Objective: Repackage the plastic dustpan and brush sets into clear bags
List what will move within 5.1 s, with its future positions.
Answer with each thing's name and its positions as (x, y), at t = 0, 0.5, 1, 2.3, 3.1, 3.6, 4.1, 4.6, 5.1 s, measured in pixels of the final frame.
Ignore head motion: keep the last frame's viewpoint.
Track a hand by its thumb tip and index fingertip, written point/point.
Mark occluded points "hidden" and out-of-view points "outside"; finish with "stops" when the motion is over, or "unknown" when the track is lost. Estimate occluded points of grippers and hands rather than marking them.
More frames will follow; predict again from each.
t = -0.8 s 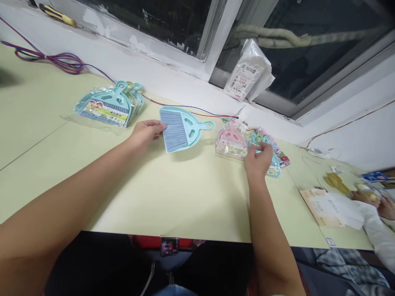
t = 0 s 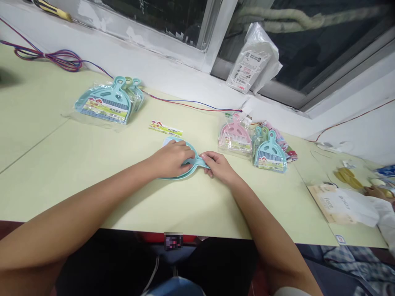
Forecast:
small light blue hand brush: (181, 157) (179, 159) (178, 147) (156, 148) (156, 148) (157, 150) (155, 151) (169, 146) (173, 167)
light blue plastic dustpan: (181, 167) (179, 169) (182, 167) (200, 169) (200, 169) (200, 169) (199, 169) (189, 171) (174, 177)
left hand: (191, 163)/(191, 161) (185, 164)/(191, 162) (183, 151)/(187, 150) (149, 118)/(150, 118) (158, 125)/(145, 129) (164, 141)/(161, 138) (159, 148)/(159, 142) (173, 144)/(175, 136) (182, 164)/(183, 162)
right hand: (201, 156)/(199, 158) (195, 170)/(192, 162) (201, 167)/(200, 161) (234, 148)/(227, 143) (229, 147)/(226, 146) (225, 149)/(223, 147) (222, 157)/(216, 148) (213, 162)/(207, 152) (201, 171)/(198, 158)

